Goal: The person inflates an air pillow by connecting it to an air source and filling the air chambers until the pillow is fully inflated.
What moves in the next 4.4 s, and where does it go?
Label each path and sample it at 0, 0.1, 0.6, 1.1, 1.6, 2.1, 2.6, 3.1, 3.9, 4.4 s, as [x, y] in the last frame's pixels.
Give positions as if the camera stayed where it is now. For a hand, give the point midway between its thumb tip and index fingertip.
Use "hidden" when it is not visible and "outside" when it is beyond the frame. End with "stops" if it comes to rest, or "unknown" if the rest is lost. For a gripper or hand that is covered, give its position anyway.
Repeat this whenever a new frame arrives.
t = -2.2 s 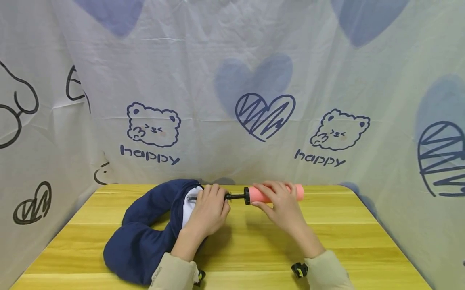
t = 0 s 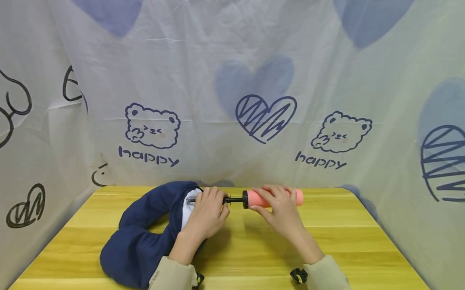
navy U-shaped inflatable neck pillow: [149, 238] [147, 238] [136, 234] [151, 238] [153, 238] [150, 239] [140, 235] [148, 235] [153, 237] [148, 235]
left hand: [225, 198] [223, 197] [213, 193] [228, 200] [230, 200] [227, 198] [217, 194] [223, 196] [229, 200] [224, 196]
right hand: [250, 195] [252, 195] [263, 190] [246, 199] [244, 199] [248, 196] [262, 191] [251, 195] [245, 199] [251, 195]

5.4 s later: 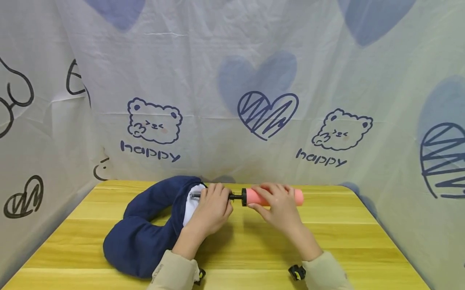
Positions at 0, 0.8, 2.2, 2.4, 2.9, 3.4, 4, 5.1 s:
left hand: [228, 195] [229, 194] [231, 199] [232, 199] [229, 195] [219, 190] [229, 196] [231, 196]
right hand: [248, 194] [248, 193] [247, 197] [246, 198] [249, 194] [262, 190] [251, 194] [249, 194]

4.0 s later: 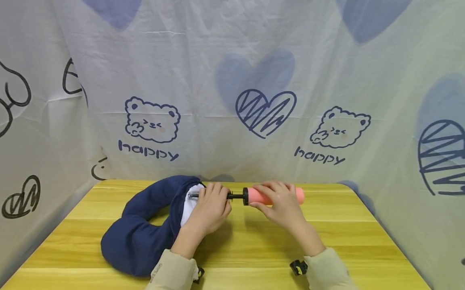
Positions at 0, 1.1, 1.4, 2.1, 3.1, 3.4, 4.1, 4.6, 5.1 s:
navy U-shaped inflatable neck pillow: [150, 230] [153, 229] [150, 228] [143, 227] [153, 230] [153, 230] [141, 226] [150, 229] [155, 230]
left hand: [227, 195] [230, 194] [225, 191] [218, 189] [230, 196] [229, 195] [215, 188] [226, 193] [231, 197]
right hand: [250, 193] [247, 193] [252, 190] [258, 188] [245, 194] [245, 194] [261, 187] [250, 193] [244, 195]

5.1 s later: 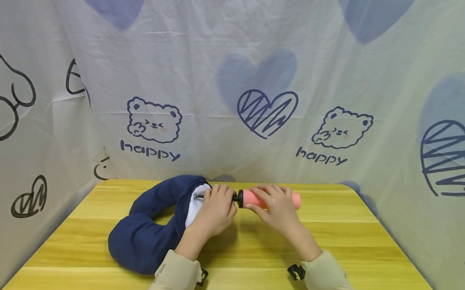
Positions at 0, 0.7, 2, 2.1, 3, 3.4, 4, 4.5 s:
navy U-shaped inflatable neck pillow: [156, 230] [151, 227] [157, 229] [157, 229] [153, 228] [143, 226] [158, 228] [158, 228]
pink and black hand air pump: [248, 198] [252, 193] [249, 198] [248, 198] [253, 194] [255, 191] [249, 198] [248, 196]
left hand: [232, 197] [226, 191] [232, 197] [232, 197] [228, 192] [219, 189] [232, 197] [232, 195]
right hand: [246, 195] [254, 190] [247, 195] [247, 195] [254, 191] [265, 188] [248, 195] [248, 193]

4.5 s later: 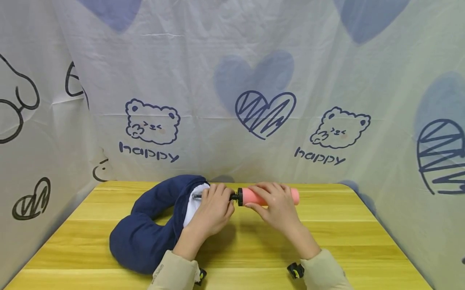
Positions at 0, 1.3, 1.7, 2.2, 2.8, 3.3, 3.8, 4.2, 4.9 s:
navy U-shaped inflatable neck pillow: [157, 229] [141, 227] [150, 230] [154, 230] [151, 230] [143, 227] [152, 231] [155, 232] [150, 229]
pink and black hand air pump: [247, 197] [255, 188] [248, 196] [247, 197] [250, 193] [254, 189] [248, 198] [247, 198] [250, 193]
left hand: [231, 196] [215, 188] [227, 195] [231, 197] [226, 192] [218, 189] [229, 197] [231, 197] [226, 192]
right hand: [246, 193] [267, 185] [249, 193] [245, 194] [252, 190] [264, 186] [247, 195] [245, 195] [252, 190]

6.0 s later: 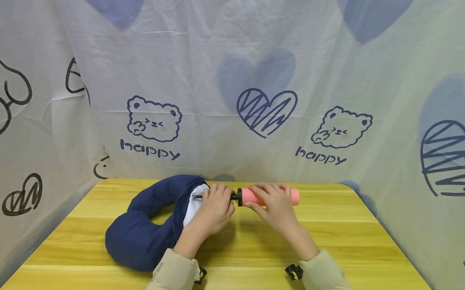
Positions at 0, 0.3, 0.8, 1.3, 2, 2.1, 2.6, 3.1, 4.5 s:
navy U-shaped inflatable neck pillow: [154, 228] [154, 227] [151, 225] [140, 223] [154, 226] [154, 226] [153, 226] [145, 225] [152, 227]
pink and black hand air pump: [247, 197] [247, 195] [250, 192] [254, 188] [247, 194] [247, 194] [247, 193] [252, 189] [249, 193]
left hand: [231, 196] [231, 195] [227, 191] [217, 187] [230, 194] [231, 194] [230, 192] [221, 188] [230, 192]
right hand: [245, 194] [245, 193] [251, 189] [265, 184] [245, 192] [245, 192] [247, 190] [260, 186] [250, 189]

